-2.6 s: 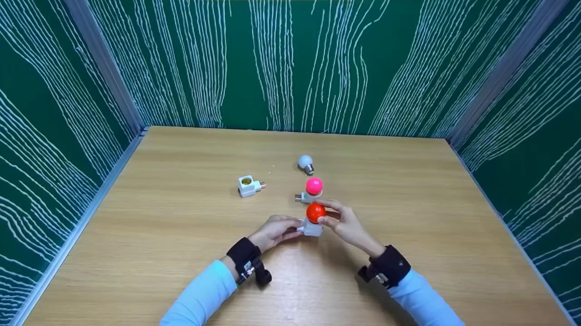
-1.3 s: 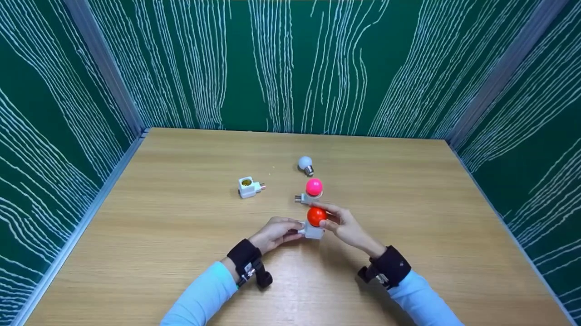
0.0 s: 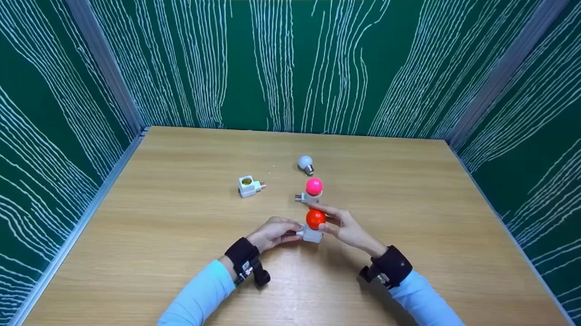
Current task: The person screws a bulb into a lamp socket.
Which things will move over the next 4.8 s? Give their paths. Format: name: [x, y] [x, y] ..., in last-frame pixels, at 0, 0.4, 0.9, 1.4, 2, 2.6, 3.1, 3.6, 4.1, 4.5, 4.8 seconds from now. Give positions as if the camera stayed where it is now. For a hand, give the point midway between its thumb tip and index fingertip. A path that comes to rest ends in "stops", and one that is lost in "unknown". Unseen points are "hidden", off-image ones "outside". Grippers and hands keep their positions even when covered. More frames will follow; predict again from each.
red light bulb: [315, 218] [315, 217] [315, 215] [315, 214] [314, 216] [314, 214] [314, 213] [315, 219] [313, 224] [319, 224] [331, 224]
white plug-in lamp socket: [311, 235] [310, 233] [311, 231] [311, 229] [309, 230] [310, 229] [309, 229] [311, 234] [308, 238] [315, 238] [325, 238]
left hand: [314, 227] [313, 225] [313, 222] [313, 221] [313, 222] [312, 220] [314, 222] [317, 228] [313, 233] [318, 236] [327, 237]
right hand: [325, 213] [325, 213] [325, 212] [325, 210] [324, 212] [324, 211] [327, 214] [326, 225] [323, 230] [330, 230] [341, 229]

